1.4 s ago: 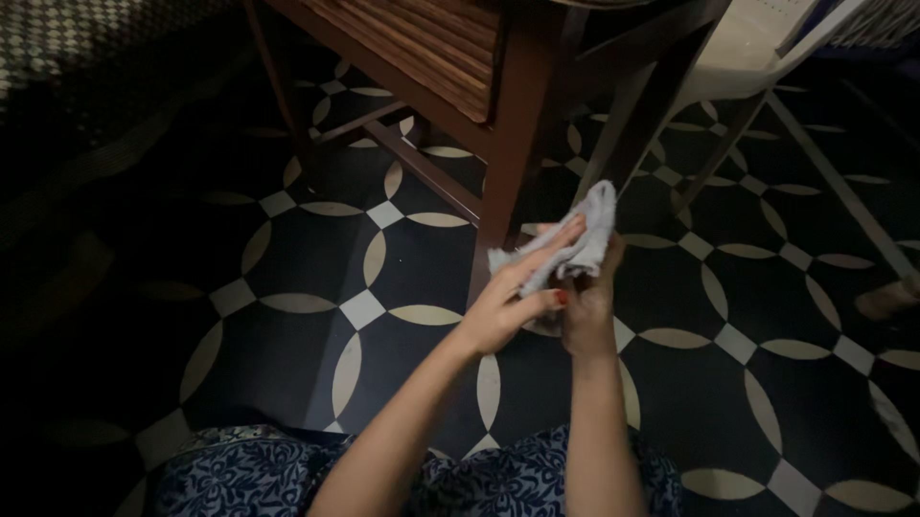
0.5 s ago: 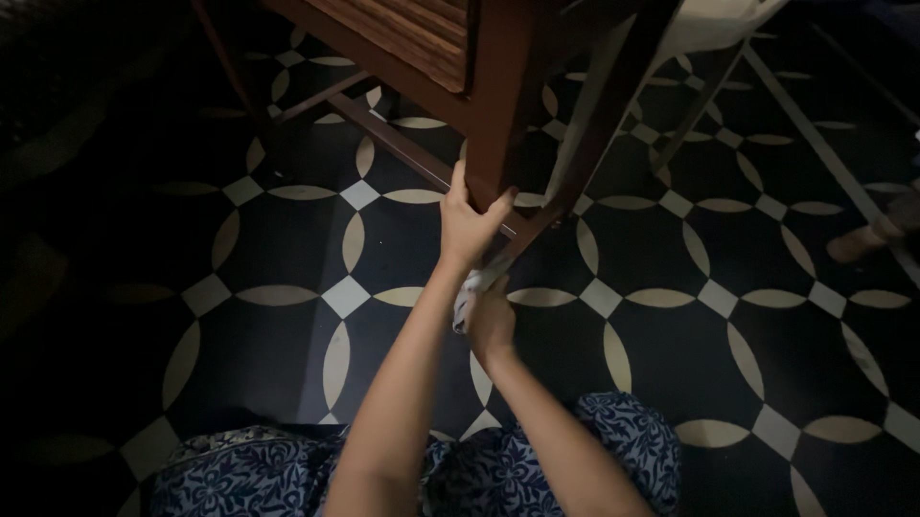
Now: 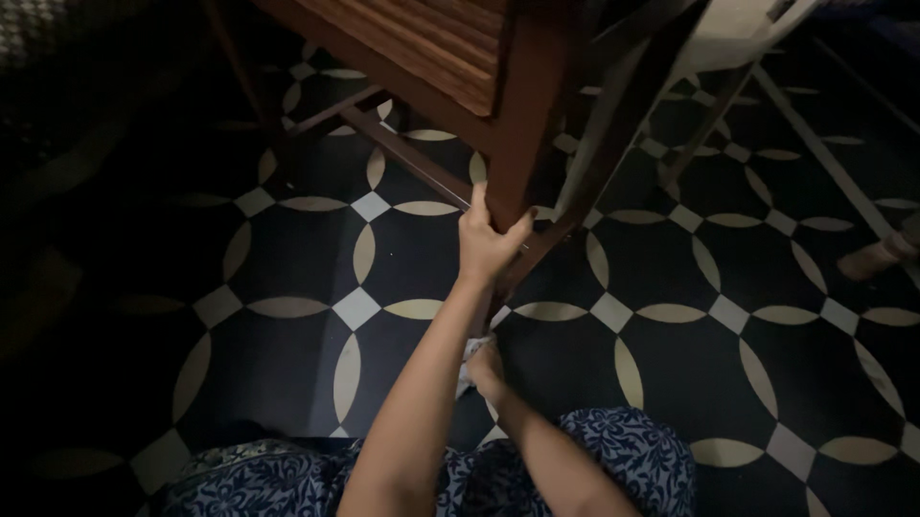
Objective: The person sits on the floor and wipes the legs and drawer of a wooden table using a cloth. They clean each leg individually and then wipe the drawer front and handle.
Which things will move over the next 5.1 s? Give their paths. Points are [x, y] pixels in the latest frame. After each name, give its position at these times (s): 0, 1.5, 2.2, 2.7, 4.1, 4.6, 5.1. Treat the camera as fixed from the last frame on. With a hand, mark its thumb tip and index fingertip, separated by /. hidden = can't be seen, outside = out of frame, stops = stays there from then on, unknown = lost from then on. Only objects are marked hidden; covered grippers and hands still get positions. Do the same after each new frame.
light grey cloth: [471, 359] [506, 277] [508, 246] [530, 72] [488, 274] [495, 320] [475, 366]
left hand: [533, 211]/[505, 184] [485, 199]/[507, 197] [471, 250]/[499, 250] [465, 239]/[497, 245] [465, 246]/[492, 262] stops
right hand: [467, 347]/[481, 332] [513, 278]/[539, 257] [514, 253]/[527, 236] [555, 43]/[617, 8] [495, 279]/[515, 267] [494, 324]/[505, 302] [470, 344]/[480, 343]

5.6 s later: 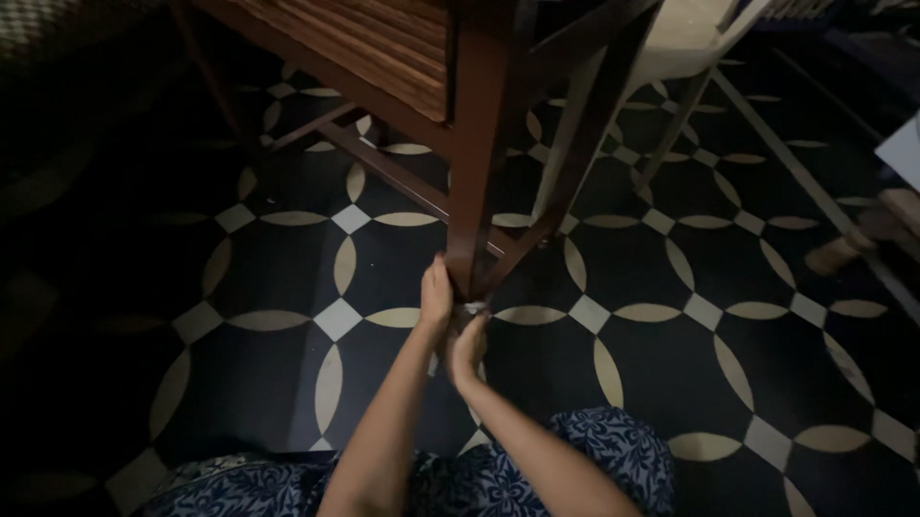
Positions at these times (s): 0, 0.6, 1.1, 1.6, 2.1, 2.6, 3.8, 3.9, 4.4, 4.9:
light grey cloth: [466, 314] [457, 276] [470, 255] [450, 164] [421, 93] [478, 126] [458, 342] [458, 332] [454, 334] [442, 371]
left hand: [438, 255]/[460, 264] [561, 478]/[583, 468] [533, 491]/[555, 484] [388, 392]/[404, 359] [395, 404]/[410, 360] [416, 406]/[411, 351] [493, 209]/[457, 184] [490, 209]/[455, 186] stops
right hand: [482, 313]/[460, 315] [457, 286]/[475, 269] [487, 267]/[489, 258] [472, 169]/[466, 142] [433, 117]/[427, 82] [501, 147]/[478, 121] [470, 317]/[471, 302] [467, 323]/[474, 306] [463, 320]/[469, 302] [455, 336]/[456, 325]

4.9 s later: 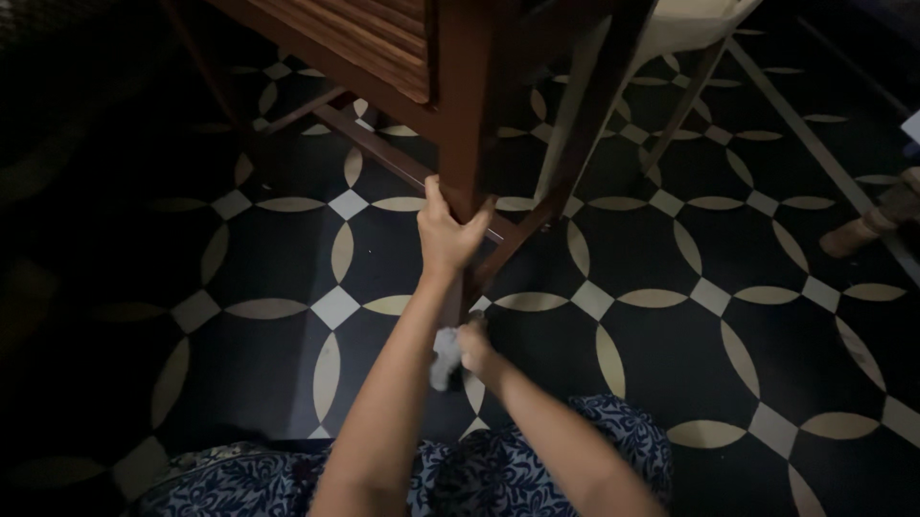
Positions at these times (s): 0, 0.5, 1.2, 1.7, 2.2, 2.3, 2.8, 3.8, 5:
light grey cloth: [446, 358] [459, 288] [462, 282] [467, 255] [471, 249] [475, 227] [484, 49] [452, 336] [457, 324]
left hand: [491, 198]/[454, 177] [487, 195]/[453, 176] [485, 195]/[449, 174] [425, 187]/[454, 187] stops
right hand: [459, 323]/[459, 312] [449, 293]/[469, 270] [451, 283]/[454, 278] [484, 262]/[491, 239] [481, 247]/[484, 229] [481, 217]/[489, 200] [484, 40]/outside [460, 321]/[480, 299] [458, 297]/[478, 281]

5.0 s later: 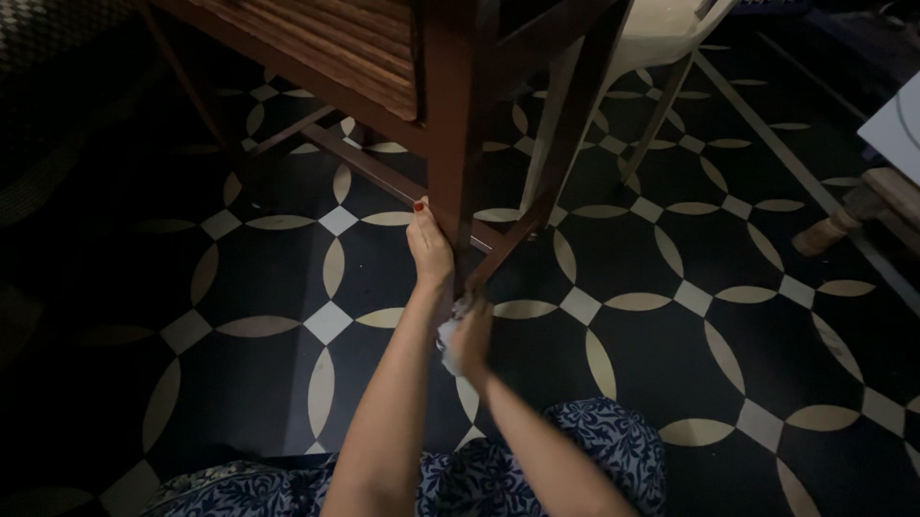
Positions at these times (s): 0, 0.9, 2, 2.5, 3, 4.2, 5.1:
light grey cloth: [453, 335] [476, 312] [463, 280] [449, 369] [454, 298] [424, 156] [341, 86]
left hand: [417, 206]/[449, 208] [421, 205]/[451, 207] [417, 203]/[448, 208] [412, 205]/[445, 208] [411, 204]/[443, 207] [414, 202]/[447, 200] [461, 215]/[446, 193]
right hand: [453, 308]/[473, 292] [475, 291]/[469, 270] [467, 289]/[465, 273] [447, 335]/[462, 321] [450, 301]/[462, 282] [400, 179]/[390, 149] [286, 93]/[289, 71]

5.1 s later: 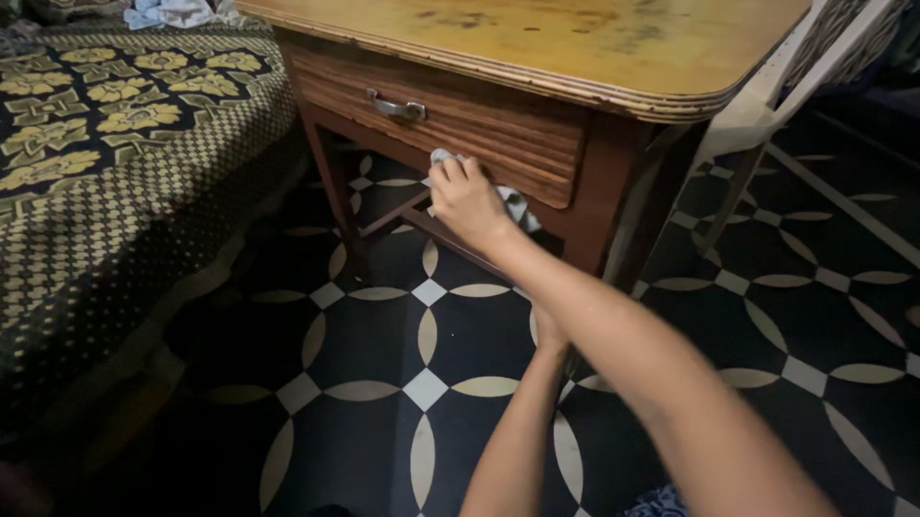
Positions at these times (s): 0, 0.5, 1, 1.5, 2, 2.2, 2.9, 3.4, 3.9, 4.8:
light grey cloth: [489, 192] [596, 229] [499, 141] [503, 130] [578, 194] [577, 246] [486, 140] [544, 144] [579, 269] [596, 301]
left hand: [581, 292]/[562, 272] [548, 282]/[566, 277] [549, 281]/[569, 276] [548, 279]/[564, 275] [547, 280]/[563, 277] [545, 281]/[565, 279] [546, 281]/[565, 275] [548, 282]/[563, 276] [549, 288]/[563, 281] [544, 288]/[561, 287]
right hand: [445, 200]/[448, 184] [577, 249]/[565, 222] [459, 154]/[452, 141] [506, 143]/[490, 107] [576, 221]/[568, 192] [562, 269]/[553, 244] [453, 134]/[449, 113] [536, 152]/[526, 133] [560, 287]/[554, 267] [583, 297]/[598, 282]

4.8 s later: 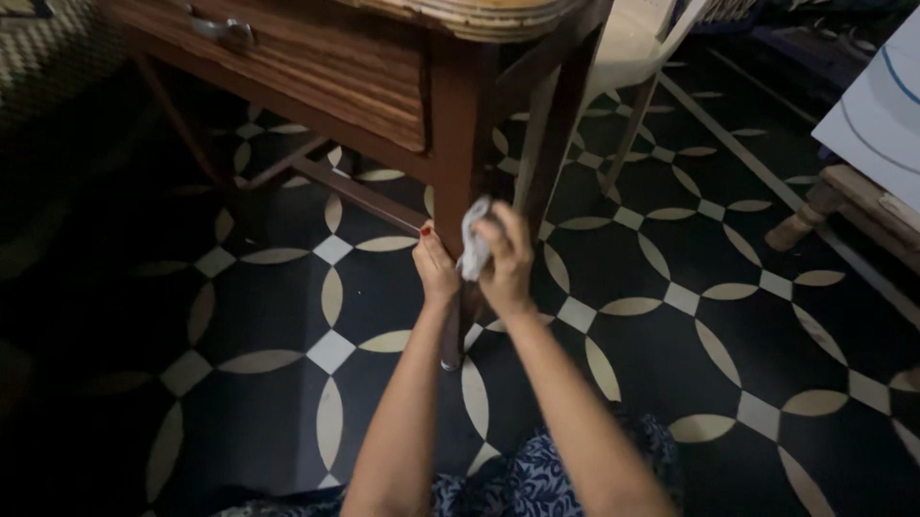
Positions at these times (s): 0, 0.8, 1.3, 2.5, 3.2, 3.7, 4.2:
light grey cloth: [476, 240] [457, 362] [460, 315] [462, 338] [476, 276] [455, 346] [479, 293]
right hand: [464, 237]/[476, 219] [458, 352]/[469, 336] [450, 319]/[467, 300] [473, 311]/[473, 294] [477, 286]/[487, 257] [460, 330]/[473, 311] [484, 292]/[495, 267]

